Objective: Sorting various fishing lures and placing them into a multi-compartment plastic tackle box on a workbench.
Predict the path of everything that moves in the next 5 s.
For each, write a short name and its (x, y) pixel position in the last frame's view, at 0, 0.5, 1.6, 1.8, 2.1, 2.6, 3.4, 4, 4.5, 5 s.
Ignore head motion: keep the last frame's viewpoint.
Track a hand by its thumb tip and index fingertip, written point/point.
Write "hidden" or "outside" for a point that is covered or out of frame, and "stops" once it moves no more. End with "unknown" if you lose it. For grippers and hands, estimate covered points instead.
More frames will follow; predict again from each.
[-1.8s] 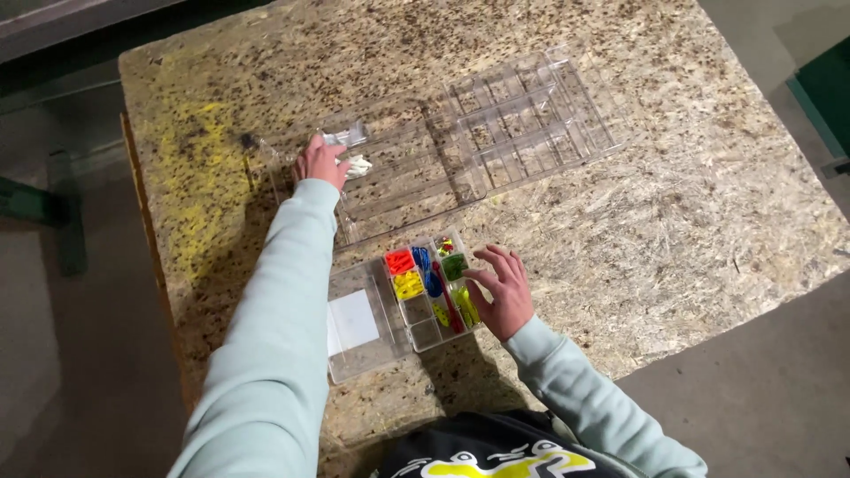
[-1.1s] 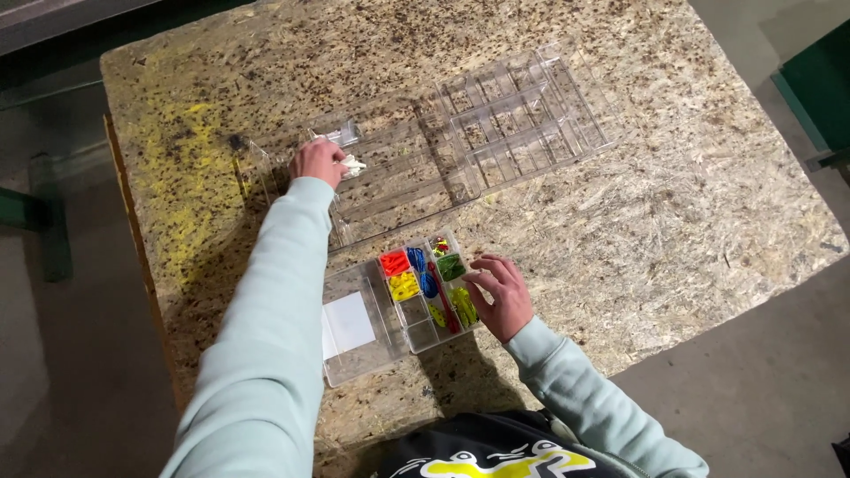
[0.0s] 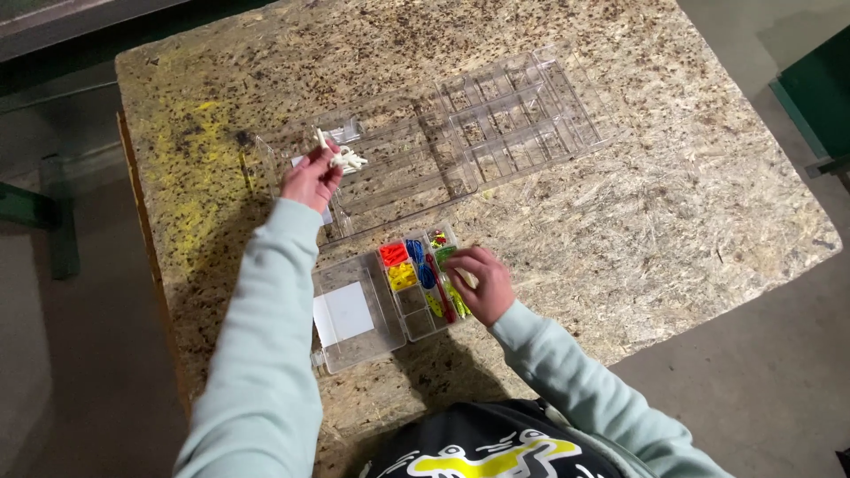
bunch of white soft lures: (325, 143) (385, 261) (361, 323) (364, 324) (371, 329) (390, 327) (358, 320) (373, 315) (375, 314) (405, 299)
left hand: (325, 149)/(327, 146) (382, 255)/(386, 250) (366, 328)/(368, 317) (369, 330)/(371, 325) (378, 332)/(374, 330) (403, 326)/(393, 320) (365, 323)/(364, 315) (377, 323)/(366, 308) (376, 321)/(369, 310) (396, 312)/(395, 299)
right hand: (447, 272)/(443, 267) (404, 277)/(401, 265) (406, 297)/(411, 293) (407, 296)/(413, 293) (409, 291)/(413, 288) (411, 327)/(398, 306) (411, 299)/(418, 295) (411, 299)/(416, 292) (414, 298)/(420, 295) (402, 309)/(402, 293)

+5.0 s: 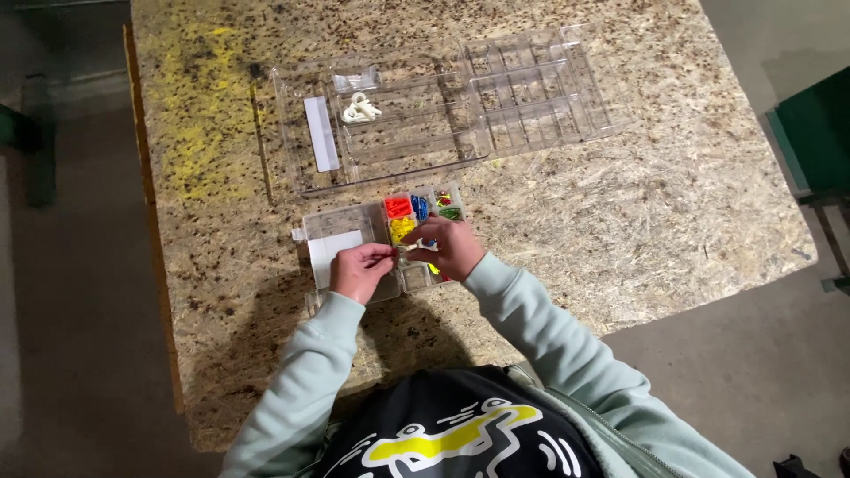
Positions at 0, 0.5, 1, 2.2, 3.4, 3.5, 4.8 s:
bunch of white soft lures: hidden hidden hidden (365, 112) (352, 91) (351, 80) (343, 195)
left hand: (393, 262)/(393, 250) (379, 249)/(381, 241) (345, 248)/(345, 240) (366, 115)/(362, 101) (353, 89)/(348, 79) (352, 82)/(342, 74) (352, 202)/(346, 202)
right hand: (401, 256)/(403, 241) (406, 255)/(410, 251) (403, 258)/(409, 258) (462, 231)/(460, 229) (461, 232)/(459, 230) (461, 233)/(459, 231) (408, 243)/(417, 227)

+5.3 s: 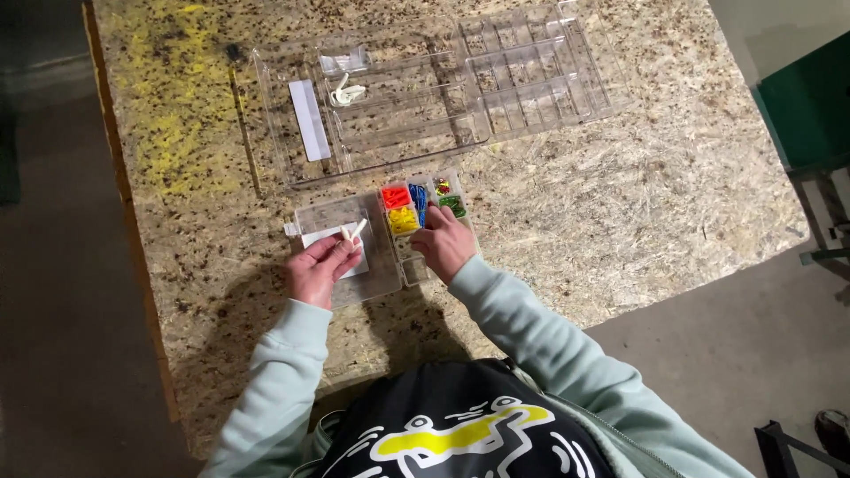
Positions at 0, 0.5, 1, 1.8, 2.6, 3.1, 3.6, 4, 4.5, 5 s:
bunch of white soft lures: (353, 232) (365, 242) (396, 250) (351, 233) (407, 238) hidden hidden hidden hidden hidden
left hand: (350, 241)/(347, 238) (360, 247)/(361, 242) (394, 252)/(396, 247) (351, 232)/(350, 228) (403, 247)/(404, 230) (342, 230)/(343, 220) (338, 183)/(336, 178) (342, 90)/(334, 86) (349, 99)/(348, 93) (344, 83)/(339, 79)
right hand: (408, 243)/(413, 241) (405, 243)/(410, 238) (405, 251)/(405, 241) (403, 248)/(410, 246) (409, 236)/(412, 229) (404, 246)/(412, 246) (411, 251)/(417, 257) (442, 233)/(430, 230) (478, 236)/(469, 232) (471, 238)/(463, 234)

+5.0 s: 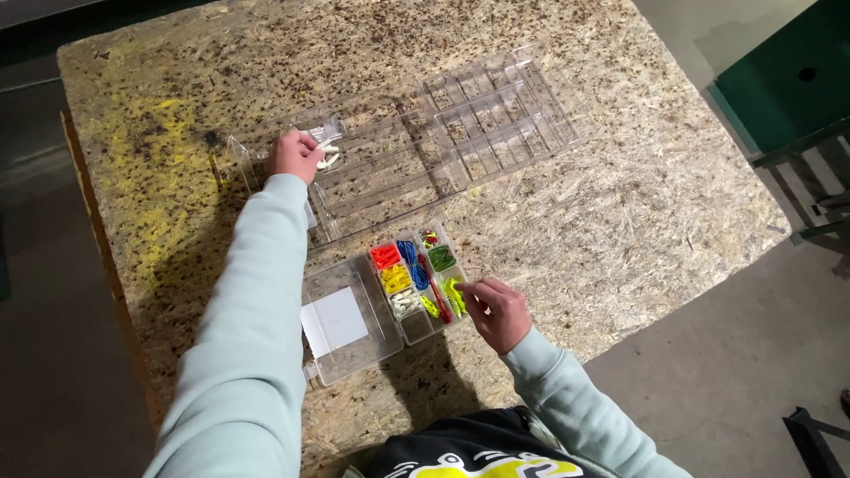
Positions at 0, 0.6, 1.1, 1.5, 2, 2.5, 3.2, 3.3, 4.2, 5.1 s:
bunch of white soft lures: (327, 155) (306, 148) (368, 245) (345, 289) (338, 323) (344, 324) (383, 328) (392, 332) (334, 315) (378, 322)
left hand: (321, 153)/(316, 150) (300, 141)/(296, 144) (349, 235)/(353, 232) (340, 274)/(340, 275) (336, 302)/(336, 299) (342, 307)/(341, 303) (387, 314)/(380, 309) (396, 319)/(388, 314) (336, 299)/(326, 299) (380, 312)/(370, 306)
right hand: (465, 292)/(456, 290) (452, 296)/(445, 294) (390, 272)/(392, 242) (413, 311)/(419, 300) (408, 302)/(414, 299) (401, 300)/(410, 298) (413, 293)/(410, 275) (403, 307)/(398, 279) (417, 304)/(418, 296) (414, 283)/(412, 286)

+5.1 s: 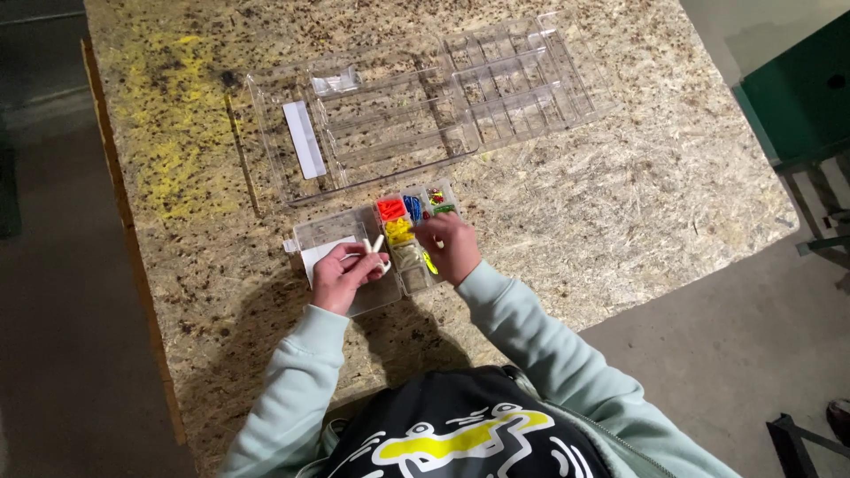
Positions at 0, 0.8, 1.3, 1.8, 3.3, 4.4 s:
bunch of white soft lures: (376, 250) (373, 252) (343, 245) (368, 249) hidden hidden
left hand: (378, 255)/(370, 249) (380, 251)/(373, 250) (348, 247)/(343, 247) (370, 255)/(368, 248) (398, 265)/(399, 259) (308, 118)/(305, 116)
right hand: (414, 232)/(412, 235) (408, 254)/(412, 245) (401, 247)/(410, 247) (402, 250)/(408, 257) (421, 253)/(418, 250) (474, 237)/(471, 239)

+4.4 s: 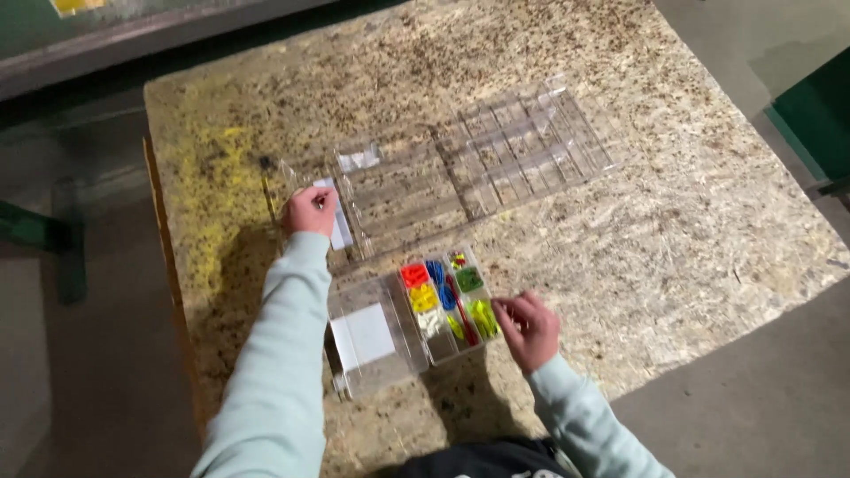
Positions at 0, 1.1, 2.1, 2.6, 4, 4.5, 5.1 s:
bunch of clear plastic pieces: (359, 158) (364, 143) (368, 344) (371, 361) (434, 341) hidden hidden
left hand: (333, 194)/(331, 192) (368, 146)/(359, 137) (372, 347)/(362, 336) (370, 363)/(364, 355) (425, 360)/(427, 354) (408, 347)/(410, 341) (351, 164)/(345, 176)
right hand: (495, 303)/(492, 305) (490, 293)/(488, 289) (442, 334)/(440, 324) (437, 345)/(440, 342) (442, 335)/(445, 329) (441, 342)/(442, 340) (462, 329)/(471, 333)

